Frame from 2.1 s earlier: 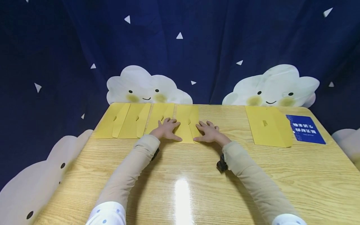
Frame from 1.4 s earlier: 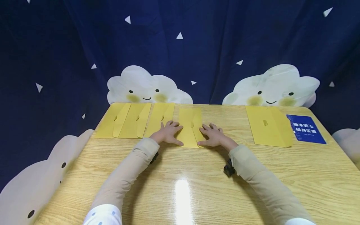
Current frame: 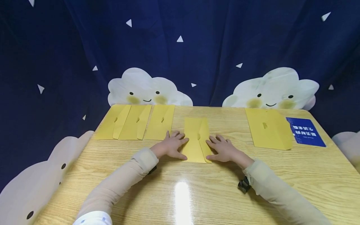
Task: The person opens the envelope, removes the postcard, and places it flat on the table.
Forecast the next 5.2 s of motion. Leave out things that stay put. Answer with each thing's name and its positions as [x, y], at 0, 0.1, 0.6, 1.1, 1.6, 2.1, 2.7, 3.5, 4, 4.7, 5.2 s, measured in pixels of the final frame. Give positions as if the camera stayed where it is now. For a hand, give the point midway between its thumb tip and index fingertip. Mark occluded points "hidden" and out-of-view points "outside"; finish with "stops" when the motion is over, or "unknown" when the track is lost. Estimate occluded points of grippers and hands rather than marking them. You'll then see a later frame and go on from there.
yellow envelope: [196, 139] [197, 140] [198, 143] [200, 147] [203, 153] [205, 159] [208, 165] stops
right hand: [208, 149] [208, 149] [210, 154] [213, 158] [217, 165] [219, 172] [222, 179] [219, 163] unknown

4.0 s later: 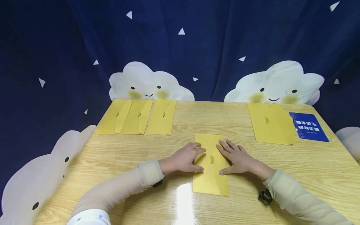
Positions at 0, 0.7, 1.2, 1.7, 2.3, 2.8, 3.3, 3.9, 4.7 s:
left hand: [206, 160] [214, 157] [214, 160] [213, 159] [212, 158] [213, 158] [213, 159] [215, 158] [220, 149]

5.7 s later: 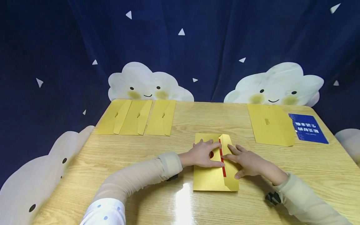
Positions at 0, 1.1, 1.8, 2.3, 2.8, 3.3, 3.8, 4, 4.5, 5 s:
red postcard with white lettering: [222, 159] [224, 158] [226, 159] [227, 159] [227, 160] [230, 160] [233, 158] [236, 157] [241, 156] [244, 157]
right hand: [230, 167] [229, 169] [232, 167] [228, 162] [230, 164] [236, 163] [241, 161] [242, 160] [249, 153] [254, 153]

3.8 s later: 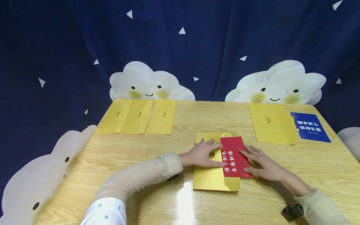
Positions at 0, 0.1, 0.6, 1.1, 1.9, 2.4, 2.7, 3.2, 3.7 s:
red postcard with white lettering: [234, 157] [237, 156] [242, 155] [245, 156] [256, 156] [262, 157] [264, 156] [267, 156] [273, 158]
right hand: [242, 160] [244, 159] [251, 152] [255, 152] [265, 152] [273, 153] [275, 152] [279, 152] [283, 153]

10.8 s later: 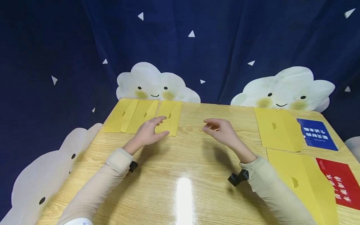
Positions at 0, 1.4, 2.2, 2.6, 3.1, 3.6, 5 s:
yellow envelope: [167, 117] [168, 117] hidden hidden [177, 125] [180, 128] [190, 139]
right hand: [205, 126] [175, 125] unknown

